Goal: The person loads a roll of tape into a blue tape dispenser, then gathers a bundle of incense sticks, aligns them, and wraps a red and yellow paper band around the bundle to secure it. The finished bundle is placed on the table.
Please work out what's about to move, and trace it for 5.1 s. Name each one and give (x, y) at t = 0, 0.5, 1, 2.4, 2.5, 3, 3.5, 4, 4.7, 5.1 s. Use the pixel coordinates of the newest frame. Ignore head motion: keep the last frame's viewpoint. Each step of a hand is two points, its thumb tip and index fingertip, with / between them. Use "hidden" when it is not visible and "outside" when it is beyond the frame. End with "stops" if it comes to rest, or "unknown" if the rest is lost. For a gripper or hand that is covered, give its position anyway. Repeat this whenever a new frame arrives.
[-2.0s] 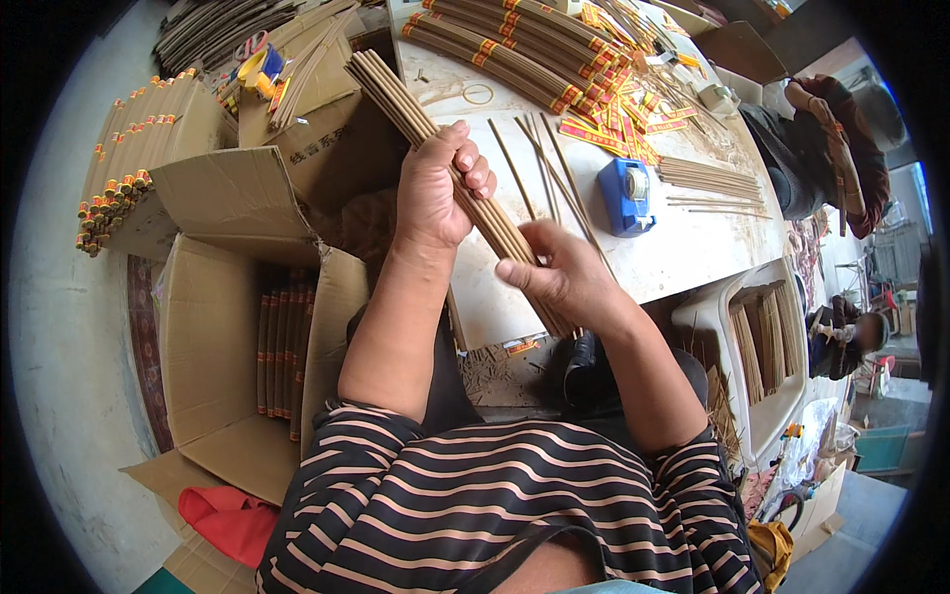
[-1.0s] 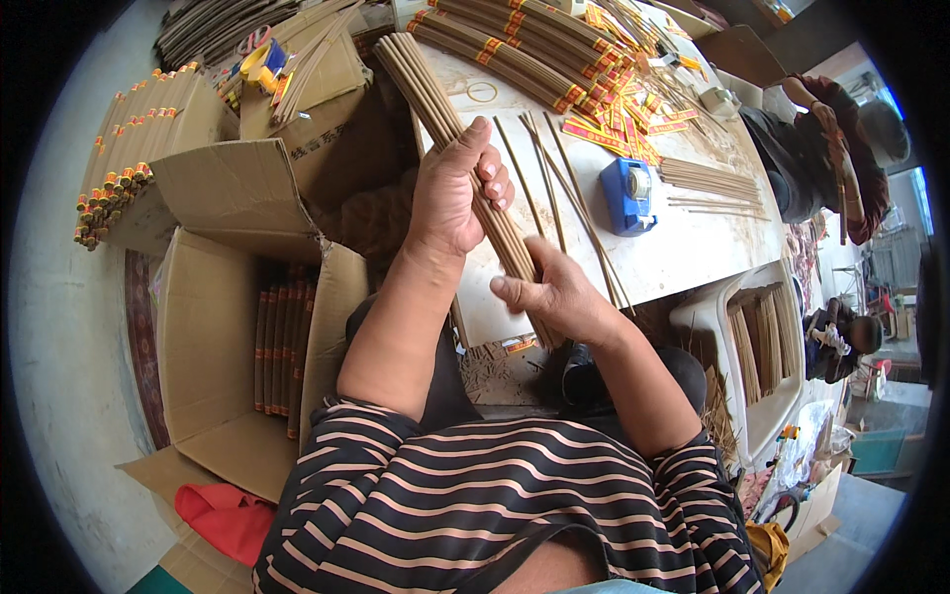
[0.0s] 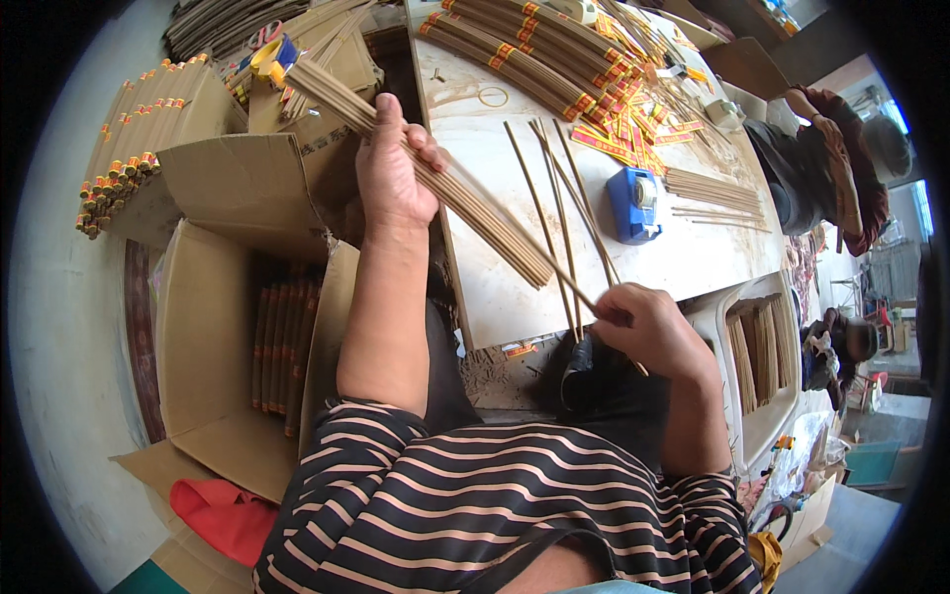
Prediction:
bundle of brown incense sticks: (423, 171) (457, 177) (473, 189) (476, 172) (477, 172) (483, 179) (425, 168) (447, 177) (425, 172) (423, 168)
single brown incense stick: (540, 252) (585, 217) (585, 217) hidden hidden hidden hidden hidden hidden hidden
a few thin incense sticks: hidden hidden hidden hidden hidden (507, 204) (526, 229) (584, 219) (584, 212) hidden
left hand: (381, 98)/(401, 126) (453, 108)/(444, 140) (479, 116)/(475, 146) (490, 121)/(488, 155) (488, 120)/(488, 154) (480, 117)/(483, 148) (382, 96)/(398, 122) (422, 96)/(421, 131) (363, 97)/(373, 129) (345, 108)/(383, 129)
right hand: (601, 324)/(604, 313) (601, 243)/(606, 244) (490, 281)/(510, 281) (516, 250)/(528, 242) (519, 251)/(528, 243) (524, 255)/(528, 245) (615, 326)/(617, 315) (594, 230)/(604, 229) (704, 295)/(652, 283) (676, 282)/(626, 278)

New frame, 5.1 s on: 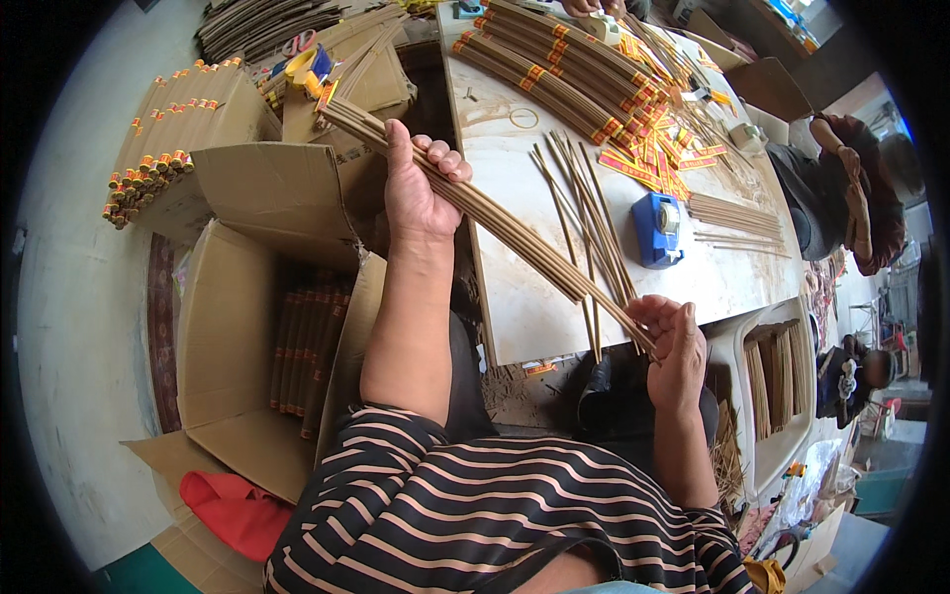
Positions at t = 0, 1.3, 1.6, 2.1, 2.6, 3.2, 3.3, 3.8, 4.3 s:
bundle of brown incense sticks: (456, 189) (485, 205) (506, 216) (494, 205) (491, 151) (556, 167) (534, 151) (528, 194) (539, 207)
left hand: (380, 126)/(417, 148) (477, 134)/(473, 166) (503, 137)/(499, 165) (489, 129)/(482, 163) (606, 165)/(567, 177) (613, 198)/(592, 210) (611, 183)/(583, 202) (617, 130)/(576, 154) (627, 214)/(597, 225)
right hand: (693, 307)/(646, 301) (593, 261)/(563, 257) (518, 306)/(535, 307) (518, 304)/(542, 302) (503, 267)/(518, 254) (511, 255)/(517, 207) (509, 276)/(519, 241) (524, 302)/(541, 290) (505, 284)/(517, 262)

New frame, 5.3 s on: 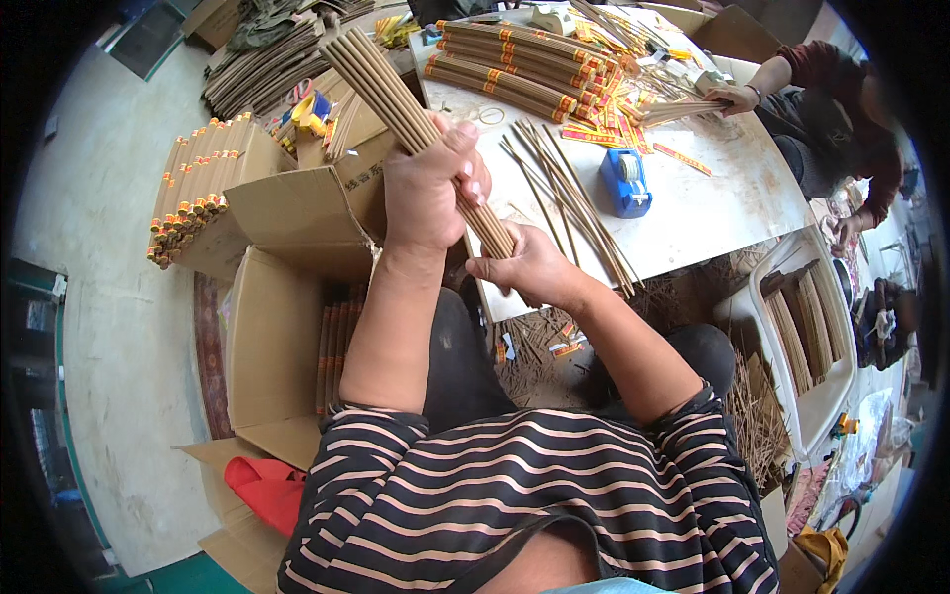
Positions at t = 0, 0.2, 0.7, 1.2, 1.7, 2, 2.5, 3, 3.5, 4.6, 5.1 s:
bundle of brown incense sticks: (430, 148) (438, 148) (484, 166) (465, 138) (462, 155) (468, 162) (499, 189) (544, 227) (601, 259) (523, 229) (535, 240)
red and yellow paper band: (681, 159) (681, 159) (681, 159) (681, 159) (681, 159) (681, 159) (681, 159) (681, 159) (681, 159) (695, 177) (603, 295)
left hand: (482, 127)/(458, 144) (481, 118)/(457, 136) (529, 177)/(511, 186) (536, 185)/(515, 203) (534, 190)/(507, 201) (541, 200)/(518, 219) (559, 206)/(538, 240) (569, 307)/(551, 326) (557, 353)/(534, 328) (542, 289)/(526, 294) (567, 310)/(554, 294)
right hand: (470, 260)/(484, 253) (480, 250)/(491, 245) (487, 247)/(495, 226) (488, 269)/(494, 248) (498, 309)/(510, 299) (506, 316)/(516, 312) (508, 327)/(522, 326) (581, 245)/(560, 207) (566, 252)/(577, 275) (697, 183)/(703, 185) (627, 328)/(640, 320)

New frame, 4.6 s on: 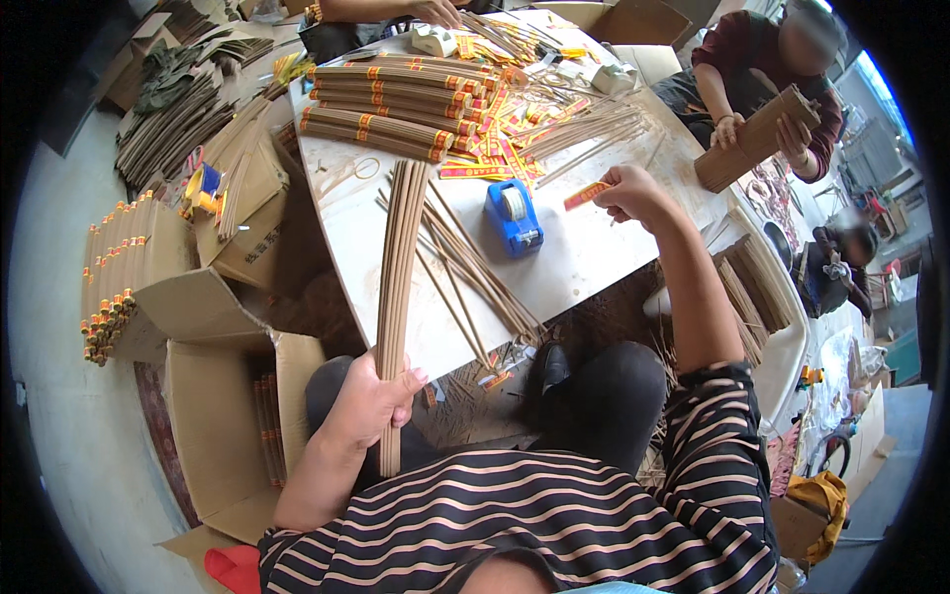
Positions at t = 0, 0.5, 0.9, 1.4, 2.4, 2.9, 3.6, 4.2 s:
bundle of brown incense sticks: (393, 312) (391, 345) (420, 371) (447, 427) (456, 414) (468, 431) stops
red and yellow paper band: (588, 195) (479, 392) (458, 439) (440, 463) (435, 462) (445, 474) (447, 477) (454, 464)
left hand: (424, 372)/(410, 379) (438, 413)/(429, 388) (448, 440)/(440, 421) (464, 475)/(455, 454) (468, 478)/(455, 459) (458, 492)/(464, 457) (425, 470)/(462, 477) (448, 471)/(445, 453)
right hand: (591, 201)/(598, 201) (512, 409)/(529, 393) (485, 455)/(478, 412) (451, 454)/(462, 452) (439, 457)/(462, 454) (452, 466)/(476, 466) (451, 475)/(473, 456) (460, 467)/(470, 457)

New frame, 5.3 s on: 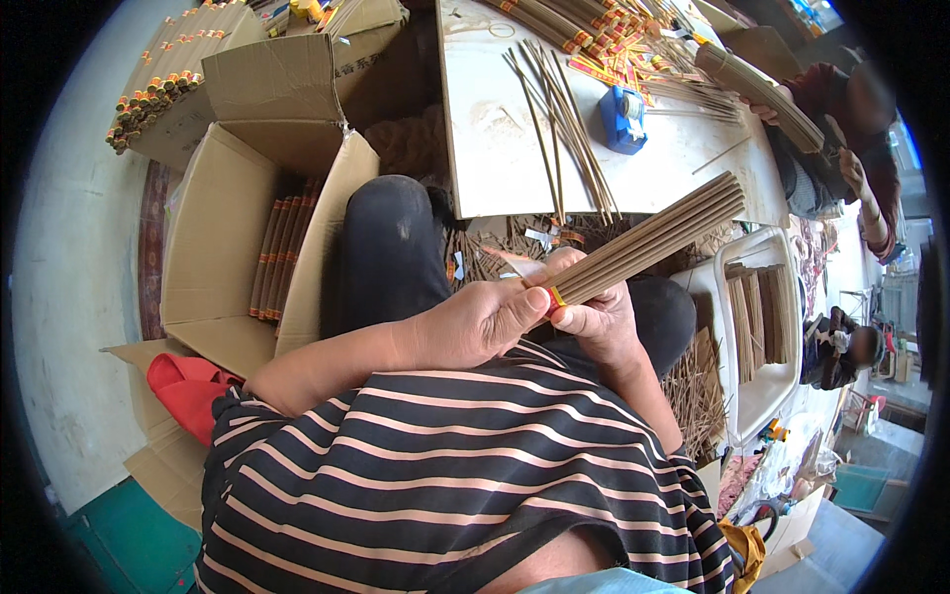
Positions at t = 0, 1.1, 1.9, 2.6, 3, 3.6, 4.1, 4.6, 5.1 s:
bundle of brown incense sticks: (594, 273) (591, 271) (588, 245) (577, 240) (570, 232) (554, 225) (576, 232) (594, 260) (585, 267)
red and yellow paper band: (552, 298) (556, 288) (544, 280) (543, 279) (541, 267) (537, 255) (548, 268) (554, 286) (530, 286)
left hand: (544, 298)/(532, 335) (552, 277)/(558, 310) (538, 262)/(545, 293) (532, 257)/(537, 286) (529, 254)/(534, 282) (534, 257)/(527, 273) (540, 268)/(545, 281) (552, 280)/(565, 302) (541, 294)/(548, 267)
right hand: (551, 321)/(545, 292) (557, 311)/(533, 245) (556, 292)/(552, 239) (550, 287)/(563, 291) (545, 278)/(563, 278) (539, 268)/(532, 265) (557, 279)/(532, 258) (571, 304)/(546, 255) (560, 278)/(562, 263)

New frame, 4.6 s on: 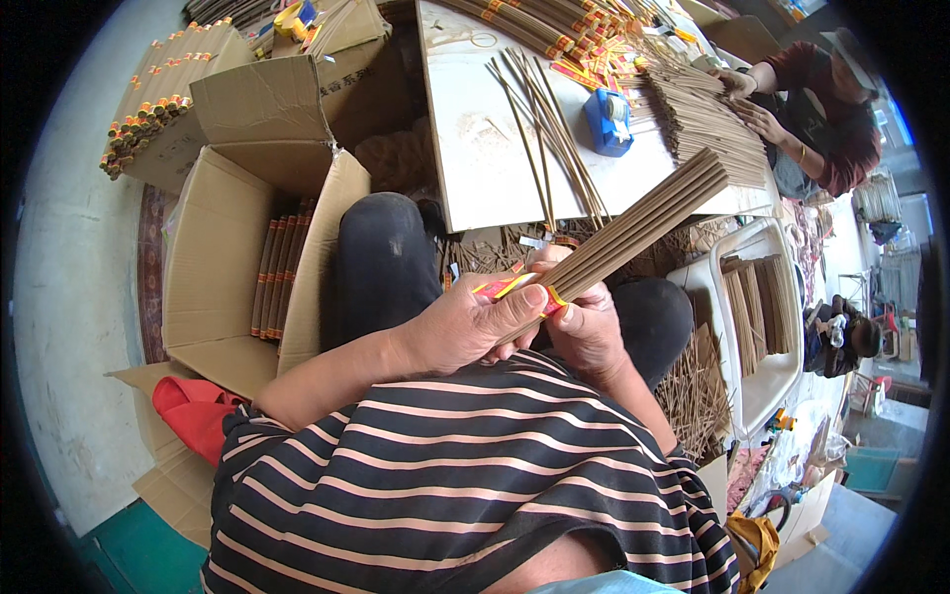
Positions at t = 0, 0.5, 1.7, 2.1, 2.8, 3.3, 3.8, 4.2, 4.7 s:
bundle of brown incense sticks: (582, 267) (575, 274) (568, 258) (522, 131) (471, 158) (473, 150) (473, 174) (491, 179) (433, 129)
red and yellow paper band: (543, 296) (521, 296) (517, 299) (514, 178) (456, 75) (468, 73) (497, 103) (531, 101) hidden
left hand: (540, 290)/(556, 310) (532, 304)/(538, 276) (539, 319)/(530, 271) (531, 204)/(525, 164) (487, 82)/(479, 118) (498, 84)/(482, 108) (508, 118)/(496, 137) (524, 138)/(523, 137) (469, 82)/(450, 94)
right hand: (561, 312)/(534, 265) (550, 287)/(552, 271) (543, 277)/(540, 259) (459, 279)/(462, 242) (466, 259)/(482, 264) (473, 262)/(484, 258) (541, 172)/(511, 149) (559, 90)/(544, 101) (512, 161)/(520, 128)

